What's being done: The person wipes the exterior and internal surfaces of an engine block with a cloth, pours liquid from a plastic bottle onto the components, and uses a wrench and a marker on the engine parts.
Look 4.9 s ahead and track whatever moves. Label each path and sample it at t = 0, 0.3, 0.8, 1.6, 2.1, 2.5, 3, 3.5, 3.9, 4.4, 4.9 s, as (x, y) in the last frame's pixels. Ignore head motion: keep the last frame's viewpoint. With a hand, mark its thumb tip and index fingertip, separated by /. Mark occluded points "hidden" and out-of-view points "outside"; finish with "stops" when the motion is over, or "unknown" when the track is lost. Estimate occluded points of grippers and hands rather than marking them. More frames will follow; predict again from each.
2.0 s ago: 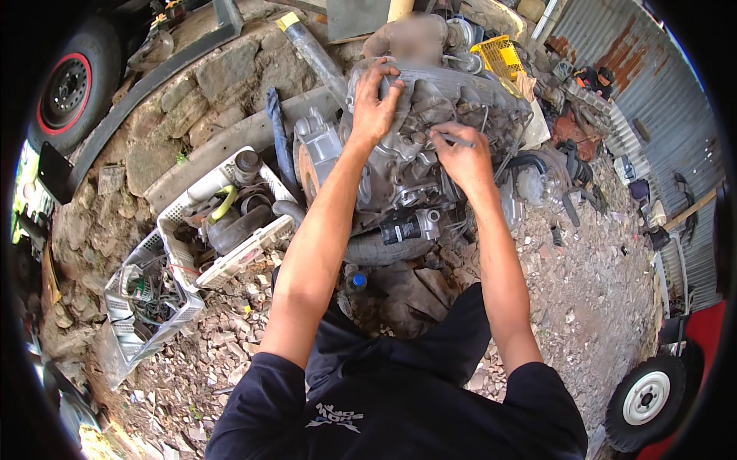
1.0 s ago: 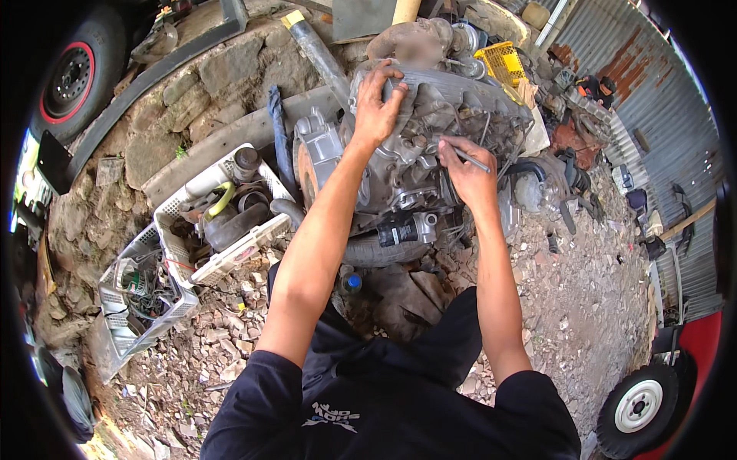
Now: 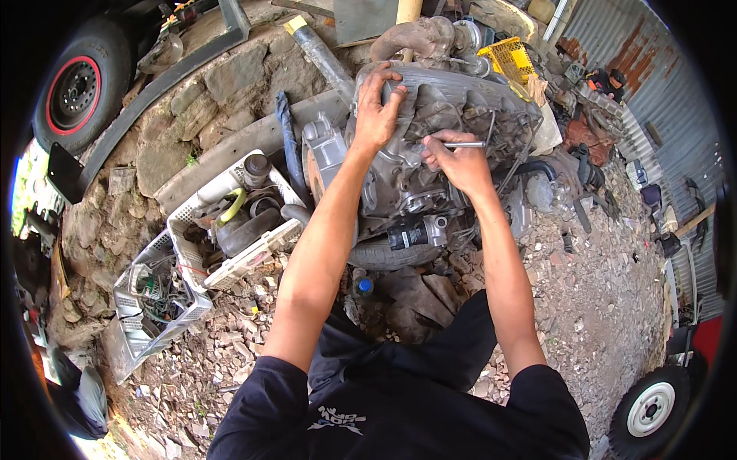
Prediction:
slim gray marker: (463, 145) (458, 154) (450, 168) (431, 179) (411, 171) (409, 168) (429, 170) (423, 163) (430, 204) (442, 180) (448, 167)
right hand: (428, 138)/(425, 142) (430, 138)/(428, 142) (429, 146)/(431, 143) (412, 163)/(414, 153) (412, 158)/(415, 154) (416, 154)/(415, 153) (426, 150)/(432, 142) (420, 143)/(420, 147) (420, 180)/(418, 179) (428, 154)/(427, 155) (440, 151)/(436, 152)

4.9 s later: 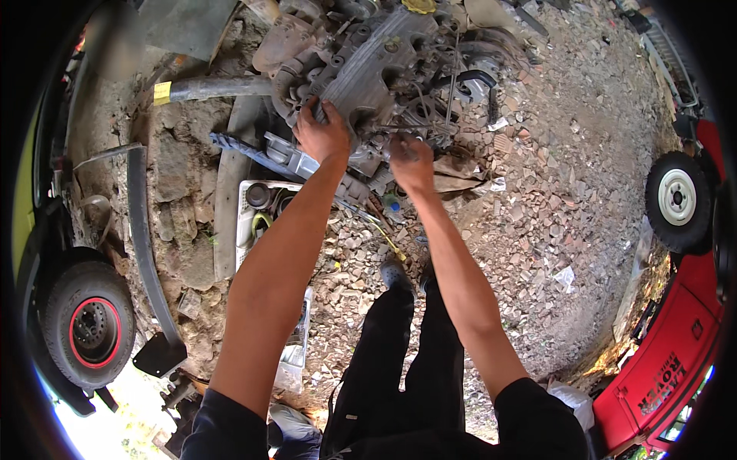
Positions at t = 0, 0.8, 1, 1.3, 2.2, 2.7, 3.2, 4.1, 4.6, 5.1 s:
slim gray marker: (407, 148) (390, 144) (372, 148) (403, 180) (369, 168) (385, 172) (385, 167) (398, 161) (368, 154) (396, 159)
right hand: (393, 140)/(391, 140) (380, 134)/(381, 139) (380, 135)/(376, 140) (384, 166)/(385, 161) (363, 167)/(362, 154) (368, 166)/(366, 160) (372, 154)/(368, 152) (377, 148)/(374, 149) (369, 164)/(363, 152) (371, 154)/(375, 146)

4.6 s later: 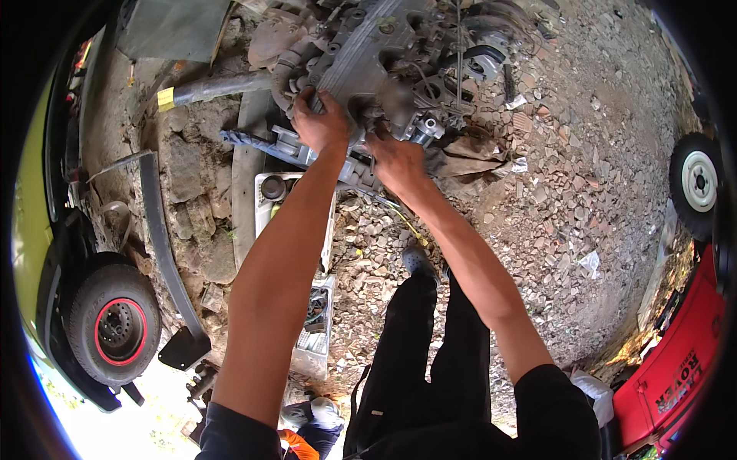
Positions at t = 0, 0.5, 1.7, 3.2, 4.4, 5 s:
slim gray marker: (375, 140) (403, 145) (373, 187) (382, 179) (390, 167) (380, 147)
right hand: (377, 150)/(370, 139) (375, 141)/(380, 133) (383, 180)/(367, 157) (366, 162)/(370, 159) (376, 150)/(375, 142) (371, 137)/(370, 143)

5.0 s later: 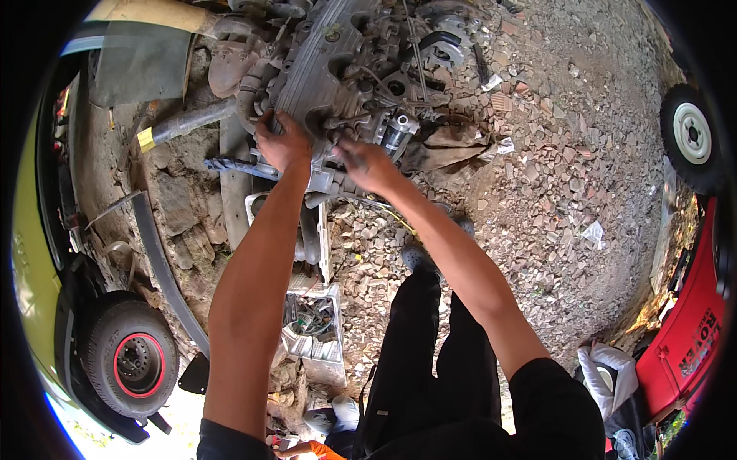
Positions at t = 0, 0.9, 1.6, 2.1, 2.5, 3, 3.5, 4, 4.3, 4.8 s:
slim gray marker: (349, 156) (348, 178) (340, 147) (372, 177) (396, 167) (364, 156) (367, 147) (382, 153) (350, 183) (356, 191)
right hand: (338, 148)/(340, 154) (336, 168)/(335, 161) (349, 163)/(351, 160) (346, 174)/(352, 179) (362, 167)/(367, 176) (353, 154)/(352, 139) (350, 143)/(350, 135) (360, 151)/(353, 148) (349, 175)/(341, 165) (349, 185)/(343, 177)

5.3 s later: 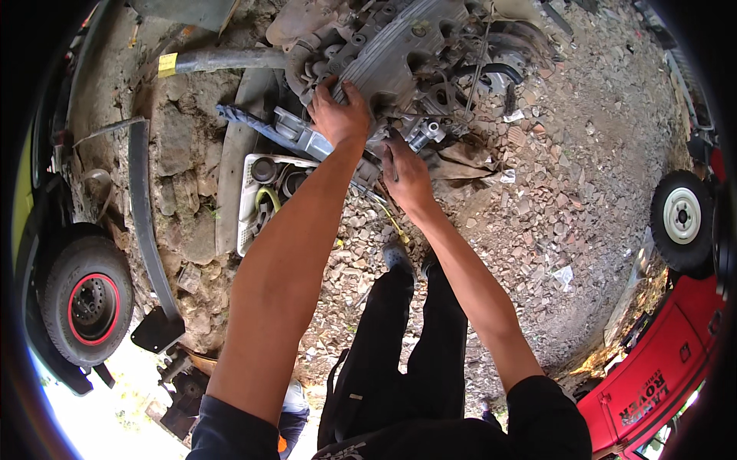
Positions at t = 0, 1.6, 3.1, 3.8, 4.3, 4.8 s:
slim gray marker: (391, 164) (451, 162) (415, 143) (413, 163) (408, 154) (419, 150)
left hand: (350, 83)/(335, 80) (349, 82)/(333, 79) (332, 79)/(324, 83) stops
right hand: (387, 153)/(389, 139) (427, 145)/(425, 142) (401, 137)/(395, 130) (397, 156)/(391, 146) (400, 149)/(394, 138) (406, 141)/(399, 130)

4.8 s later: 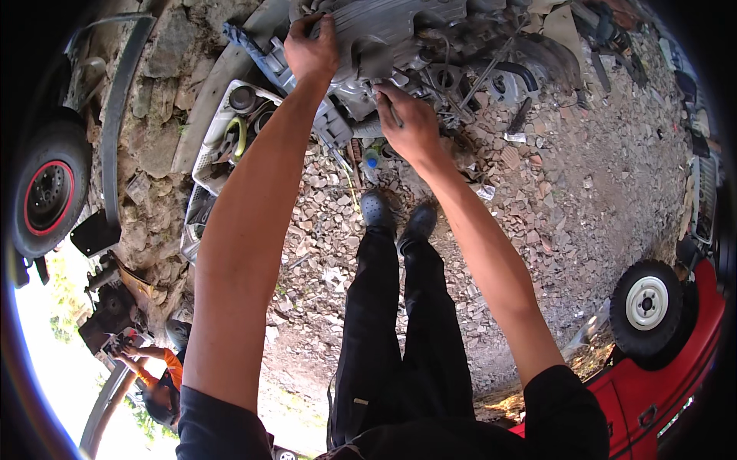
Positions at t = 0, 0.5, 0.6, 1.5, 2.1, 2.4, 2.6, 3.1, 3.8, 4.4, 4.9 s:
slim gray marker: (393, 113) (395, 119) (395, 118) (401, 93) (410, 98) (410, 88) (388, 94) (390, 85) (410, 89) (397, 93) (443, 108)
right hand: (382, 99)/(379, 85) (382, 97)/(380, 84) (380, 98)/(379, 85) (383, 82)/(381, 79) (394, 82)/(390, 85) (389, 79)/(389, 83) (380, 85)/(385, 92) (376, 79)/(379, 77) (388, 84)/(389, 83) (385, 84)/(392, 87) (419, 99)/(419, 112)

